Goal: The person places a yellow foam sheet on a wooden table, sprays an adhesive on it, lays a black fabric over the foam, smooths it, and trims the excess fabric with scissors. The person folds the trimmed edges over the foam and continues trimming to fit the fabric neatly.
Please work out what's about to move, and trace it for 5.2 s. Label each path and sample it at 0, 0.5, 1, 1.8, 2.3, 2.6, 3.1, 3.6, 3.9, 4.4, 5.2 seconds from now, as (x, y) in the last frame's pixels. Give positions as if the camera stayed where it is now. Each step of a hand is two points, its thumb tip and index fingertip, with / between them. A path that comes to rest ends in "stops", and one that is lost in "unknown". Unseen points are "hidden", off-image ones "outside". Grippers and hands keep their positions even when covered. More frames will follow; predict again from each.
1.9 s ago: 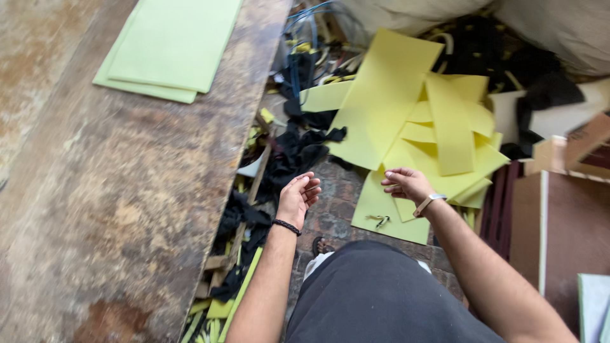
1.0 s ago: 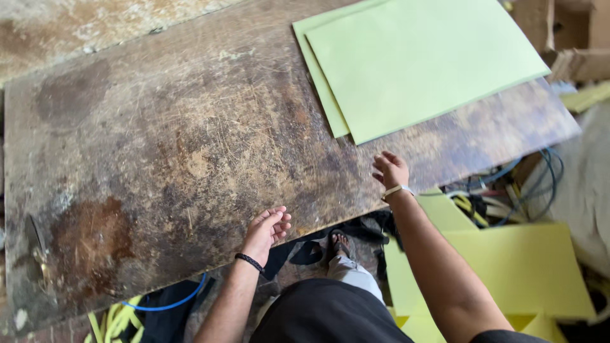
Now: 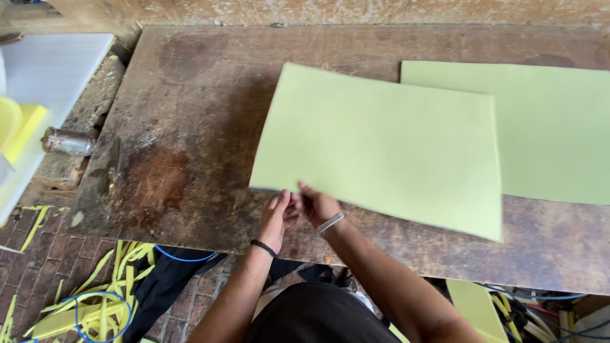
yellow foam sheet: (381, 148) (242, 187) (243, 188) (208, 185) stops
large black fabric piece: hidden hidden hidden hidden (283, 239) (283, 239) (312, 248) (295, 311) (294, 311) (304, 303) outside
left hand: (286, 190)/(296, 196) (174, 234)/(178, 232) (139, 229)/(155, 226) (218, 301)/(224, 293) (266, 268)/(270, 263) (302, 225)/(304, 215) (329, 206)/(329, 201) (327, 275)/(328, 273) (328, 253)/(330, 247) (323, 302)/(326, 294) outside/(303, 331)
right hand: (303, 182)/(298, 186) (307, 241)/(306, 245) (305, 289)/(304, 290) outside (307, 311)/(308, 309) (307, 288)/(308, 285) (332, 279)/(335, 274) (341, 271)/(345, 267) (325, 288)/(327, 282) (349, 283)/(348, 281) outside

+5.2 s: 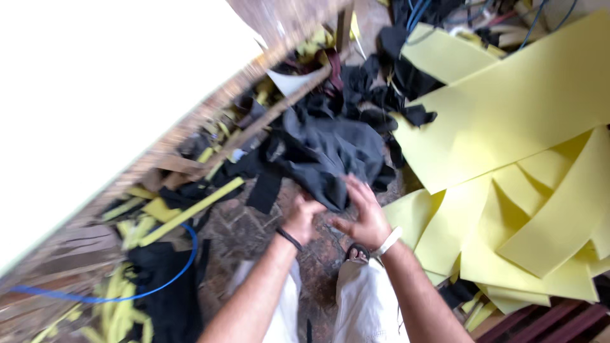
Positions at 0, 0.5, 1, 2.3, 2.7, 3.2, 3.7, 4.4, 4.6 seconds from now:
large black fabric piece: (329, 157) outside hidden hidden outside outside outside outside outside
left hand: (326, 201)/(328, 182) (321, 260)/(327, 251) (152, 257)/(157, 230) outside outside outside (154, 4)/(154, 16) (150, 34)/(148, 46) (105, 105)/(104, 114)
right hand: (333, 222)/(341, 182) (381, 293)/(370, 255) (517, 201)/(509, 183) outside outside outside outside outside outside

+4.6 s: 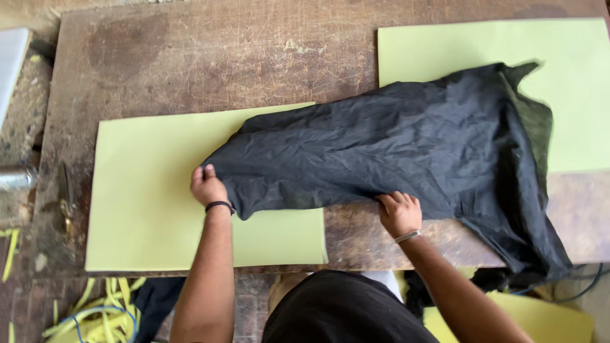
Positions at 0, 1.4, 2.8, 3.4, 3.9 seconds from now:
large black fabric piece: (400, 152) (542, 110) (493, 100) (438, 127) (438, 127)
left hand: (209, 164)/(204, 165) (400, 140)/(391, 133) (297, 248)/(292, 214) (282, 255)/(282, 226) (140, 246)/(121, 240)
right hand: (380, 203)/(377, 198) outside (521, 97)/(532, 96) (309, 194)/(309, 175) (216, 207)/(212, 193)

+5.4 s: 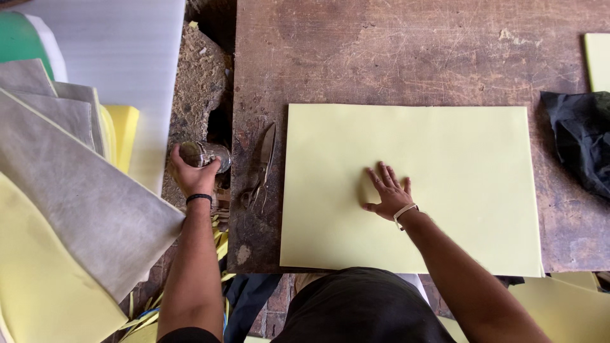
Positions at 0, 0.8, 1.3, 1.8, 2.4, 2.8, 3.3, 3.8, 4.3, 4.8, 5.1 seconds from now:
metal spray gun: (205, 156) (125, 227) (293, 224) (398, 210) (341, 221) (341, 245) (357, 138) (368, 125) (361, 131) (356, 93) (373, 81)
blue air hose: hidden (249, 294) (298, 296) (336, 275) (349, 278) (361, 273) (344, 258) (313, 245) (316, 237) (314, 225) (322, 223)
left hand: (220, 161)/(176, 146) (171, 214)/(79, 208) (316, 227)/(249, 194) (426, 230)/(398, 158) (373, 149)/(345, 130) (356, 194)/(339, 197) (367, 266)/(370, 267) (296, 290)/(286, 295) (286, 262)/(274, 263) (276, 250)/(267, 251) (285, 240)/(276, 240)
right hand: (363, 209)/(369, 169) (276, 252)/(277, 208) (288, 256)/(306, 220) (359, 235)/(376, 206) (351, 250)/(353, 219) (347, 260)/(339, 229) (349, 187)/(353, 157) (362, 166)/(362, 142) (357, 173)/(356, 160) (345, 140)/(349, 124) (360, 131)/(366, 115)

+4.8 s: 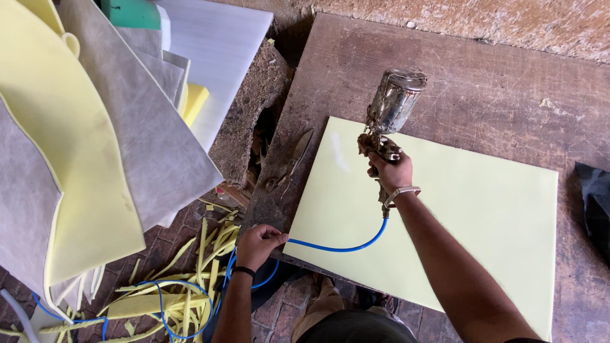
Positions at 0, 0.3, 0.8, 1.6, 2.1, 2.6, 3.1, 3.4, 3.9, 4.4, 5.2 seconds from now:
metal spray gun: (389, 116) (405, 110) (500, 155) outside outside outside (405, 281) (339, 234) (412, 204) (429, 238) (547, 284)
blue air hose: (324, 248) (332, 244) (388, 270) (496, 314) outside outside outside outside (302, 340) outside outside
left hand: (287, 238)/(279, 238) (297, 232)/(289, 231) (350, 247)/(341, 244) (453, 291)/(438, 285) (470, 332)/(454, 315) outside/(407, 340) (288, 338)/(280, 320) (246, 334)/(236, 319) (263, 321)/(253, 318) (301, 310)/(290, 304) (363, 324)/(349, 311)
right hand: (371, 155)/(377, 144) (386, 151)/(394, 140) (468, 187)/(475, 177) outside (598, 327)/(596, 323) outside (381, 319)/(384, 312) (325, 279)/(333, 263) (376, 243)/(390, 223) (398, 285)/(414, 258) (490, 326)/(516, 305)

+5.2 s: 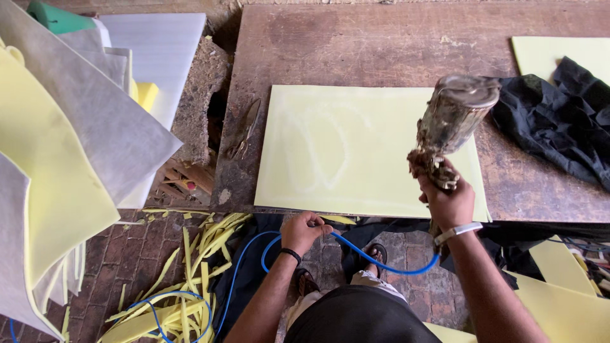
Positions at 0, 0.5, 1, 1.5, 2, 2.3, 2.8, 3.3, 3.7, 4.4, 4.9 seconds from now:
metal spray gun: (448, 129) (490, 118) (495, 143) (512, 168) (573, 124) (560, 167) (568, 124) (401, 101) (381, 154) (461, 177) (566, 153)
blue air hose: (367, 256) (392, 246) (402, 255) (428, 266) (430, 233) (441, 266) (424, 238) (356, 247) (344, 278) (381, 296) (412, 264)
left hand: (333, 230)/(320, 226) (353, 221)/(341, 217) (373, 227)/(361, 220) (401, 233)/(389, 221) (388, 213)/(376, 208) (405, 229)/(394, 218) (379, 216)/(366, 209) (312, 231)/(299, 228) (310, 256)/(298, 246) (352, 255)/(343, 239) (374, 235)/(364, 226)
right hand: (421, 179)/(437, 159) (455, 167)/(475, 147) (467, 184)/(475, 169) (489, 209)/(495, 199) (519, 162)/(537, 146) (524, 203)/(537, 191) (513, 162)/(525, 149) (385, 154)/(390, 132) (374, 202)/(385, 181) (438, 223)/(448, 203) (510, 194)/(528, 177)

